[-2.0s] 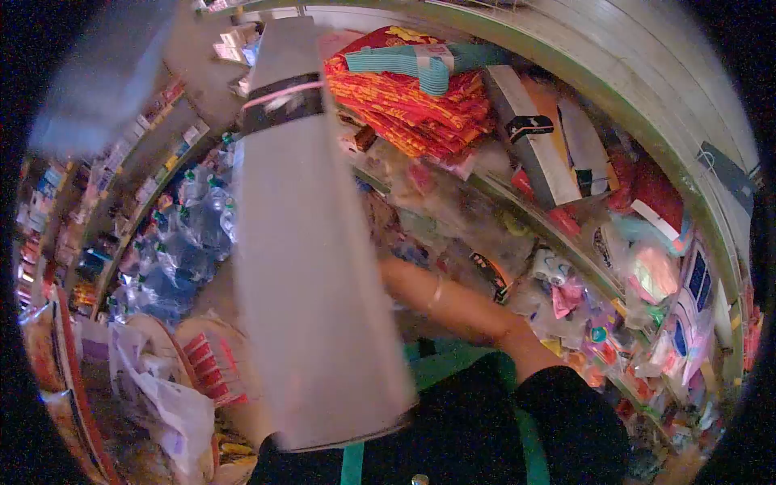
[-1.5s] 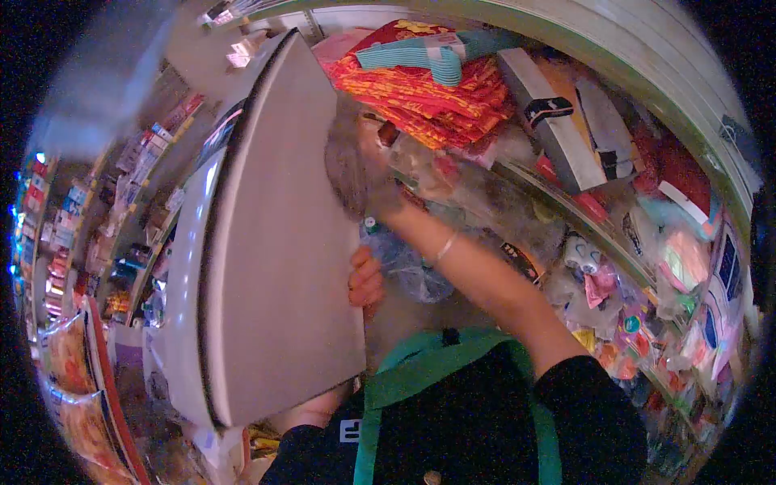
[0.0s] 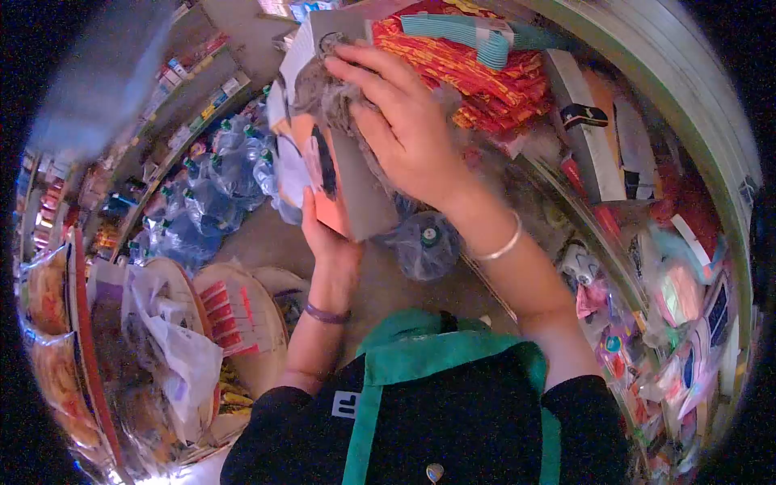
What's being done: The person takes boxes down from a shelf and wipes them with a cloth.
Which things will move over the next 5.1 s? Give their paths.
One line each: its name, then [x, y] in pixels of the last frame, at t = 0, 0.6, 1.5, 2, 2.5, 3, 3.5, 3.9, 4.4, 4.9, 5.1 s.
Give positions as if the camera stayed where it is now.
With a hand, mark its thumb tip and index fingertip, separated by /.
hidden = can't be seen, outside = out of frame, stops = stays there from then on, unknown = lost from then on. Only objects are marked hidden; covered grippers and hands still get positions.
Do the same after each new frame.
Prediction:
orange and white shirt box: [333, 133] [323, 113] [497, 176] [511, 200] [490, 194] [631, 159] hidden hidden hidden hidden hidden
grey cleaning cloth: [333, 103] [468, 232] [552, 336] [543, 346] [550, 319] [660, 367] hidden hidden hidden [656, 385] [637, 272]
left hand: [311, 190]/[333, 166] [294, 174]/[326, 159] [437, 212]/[455, 217] [458, 244]/[454, 229] [450, 254]/[451, 243] [553, 237]/[555, 213] unknown
right hand: [366, 121]/[343, 79] [401, 259]/[389, 236] [580, 318]/[584, 281] [568, 315]/[561, 308] [580, 288]/[572, 282] [698, 339]/[695, 318] unknown

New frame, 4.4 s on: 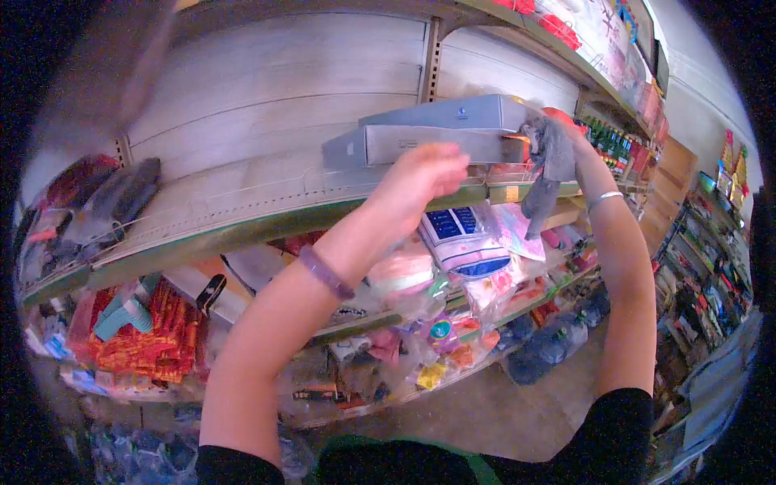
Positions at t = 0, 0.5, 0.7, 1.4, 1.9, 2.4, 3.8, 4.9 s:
orange and white shirt box: [228, 279] [228, 279] [228, 279] [231, 310] [240, 388] [233, 412] [243, 441] [239, 445]
grey cleaning cloth: [548, 164] [434, 358] [322, 339] [306, 353] [229, 387] [220, 438] [203, 445] outside
left hand: [464, 159]/[462, 153] [257, 333]/[242, 320] [227, 323]/[211, 317] [202, 318]/[205, 313] [211, 393]/[216, 386] [210, 435]/[211, 426] [236, 473]/[225, 453] [198, 475]/[222, 455]
right hand: [540, 114]/[531, 125] [405, 308]/[395, 309] [311, 311]/[309, 317] [289, 325]/[286, 331] [206, 352]/[199, 330] [253, 449]/[213, 442] [212, 445]/[184, 434] outside

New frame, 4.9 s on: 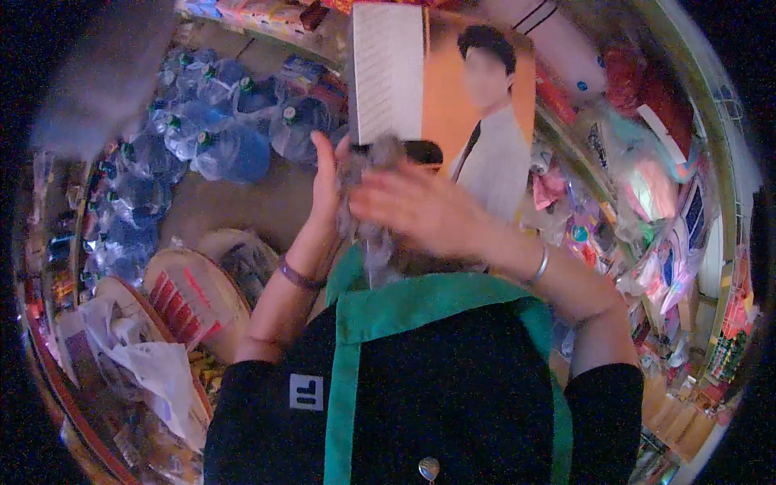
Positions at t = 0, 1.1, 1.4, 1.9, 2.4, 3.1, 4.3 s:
orange and white shirt box: [443, 143] [459, 139] [462, 135] [444, 125] [455, 146] [445, 152] [380, 79]
grey cleaning cloth: [370, 200] [421, 62] [412, 70] [475, 134] [503, 100] [434, 164] [397, 154]
left hand: [315, 130]/[377, 129] [412, 166]/[392, 124] [415, 161]/[403, 120] [404, 171]/[391, 121] [403, 177]/[396, 134] [386, 188]/[382, 145] [305, 110]/[316, 92]
right hand: [402, 225]/[358, 202] [433, 74]/[436, 14] [416, 117]/[402, 67] [480, 154]/[466, 115] [509, 105]/[505, 62] [447, 196]/[427, 169] [412, 186]/[393, 163]

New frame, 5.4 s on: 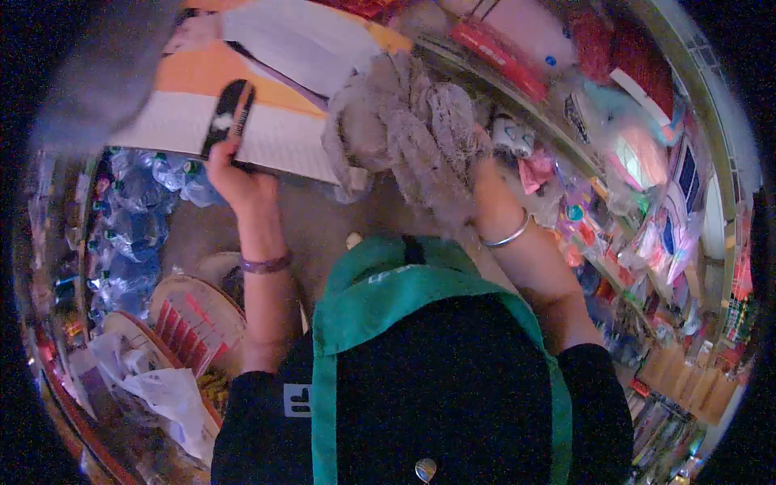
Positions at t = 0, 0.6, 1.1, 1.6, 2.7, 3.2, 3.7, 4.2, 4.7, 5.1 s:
orange and white shirt box: [261, 91] [342, 108] [353, 118] [368, 155] [407, 164] [380, 155] [373, 161] [368, 161] [383, 155] [393, 150]
grey cleaning cloth: [406, 136] [257, 60] [333, 165] [392, 30] [495, 62] [463, 180] [468, 189] [462, 218] [473, 191] [494, 113]
left hand: [234, 142]/[233, 120] [297, 164]/[287, 128] [296, 143]/[294, 136] [314, 204]/[301, 157] [343, 224]/[337, 172] [325, 216]/[315, 175] [316, 215]/[312, 180] [318, 215]/[317, 182] [331, 217]/[327, 178] [333, 219]/[329, 174]
right hand: [432, 110]/[405, 89] [293, 106]/[265, 68] [351, 202]/[321, 160] [377, 24]/[377, 8] [479, 31]/[495, 40] [474, 149]/[462, 135] [462, 175]/[458, 153] [457, 201]/[460, 169] [459, 177]/[460, 147] [478, 123]/[493, 54]

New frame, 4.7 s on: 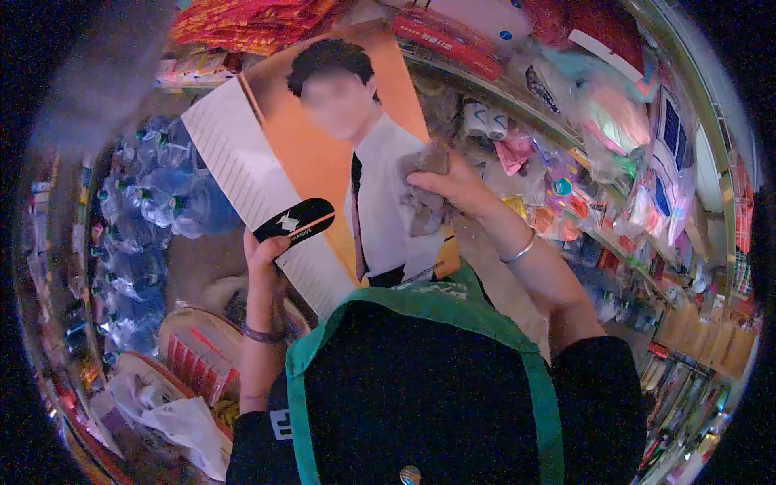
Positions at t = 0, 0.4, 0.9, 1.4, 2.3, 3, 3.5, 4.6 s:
orange and white shirt box: [325, 170] [336, 162] [336, 164] [339, 163] [337, 164] [347, 177] [349, 175] [327, 161]
grey cleaning cloth: [426, 188] [423, 103] [434, 103] [412, 66] [421, 72] [393, 30] [446, 49] [411, 112]
left hand: [281, 241]/[276, 203] [286, 242]/[279, 198] [284, 249]/[284, 206] [289, 250]/[287, 207] [287, 251]/[283, 205] [299, 222]/[296, 191] [299, 220]/[299, 193] [277, 251]/[274, 204]
right hand: [406, 177]/[407, 145] [402, 120]/[414, 40] [406, 98]/outside [471, 87]/outside [435, 79]/outside [388, 56]/[412, 3] [439, 80]/outside [401, 117]/[402, 88]

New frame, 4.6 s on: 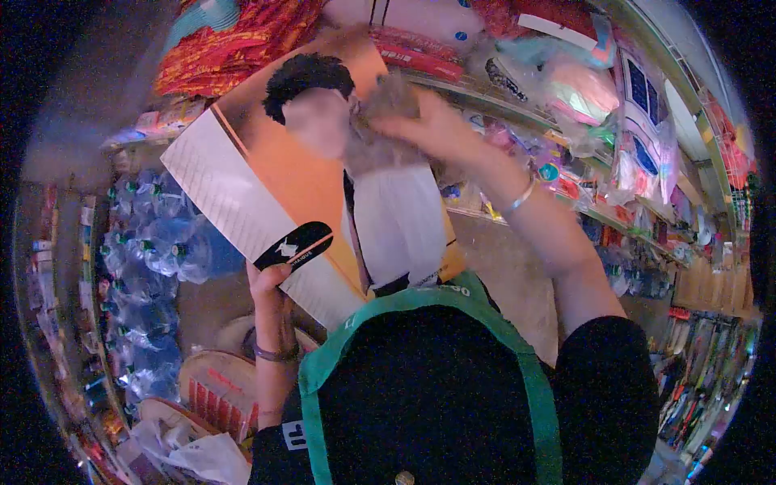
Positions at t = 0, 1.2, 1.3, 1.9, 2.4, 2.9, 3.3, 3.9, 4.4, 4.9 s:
orange and white shirt box: [318, 182] [315, 194] [316, 191] [293, 199] [282, 195] [272, 190] [259, 184] [221, 170] [210, 173] [243, 177]
grey cleaning cloth: [383, 124] [427, 234] [436, 253] [416, 230] [413, 173] [392, 197] [434, 149] [412, 102] [409, 85] [332, 74]
left hand: [284, 269]/[276, 228] [281, 273]/[277, 236] [283, 272]/[275, 233] [254, 264]/[258, 243] [235, 256]/[238, 226] [231, 250]/[240, 222] [197, 260]/[194, 224] [175, 266]/[169, 230] [171, 280]/[161, 240] [212, 246]/[209, 215]
right hand: [375, 129]/[373, 104] [422, 241]/[416, 205] [433, 250]/[429, 214] [412, 235]/[407, 201] [406, 189]/[409, 166] [392, 172]/[401, 158] [449, 100]/[429, 98] [441, 118]/[415, 59] [378, 92]/[383, 41] [398, 58]/[357, 33]

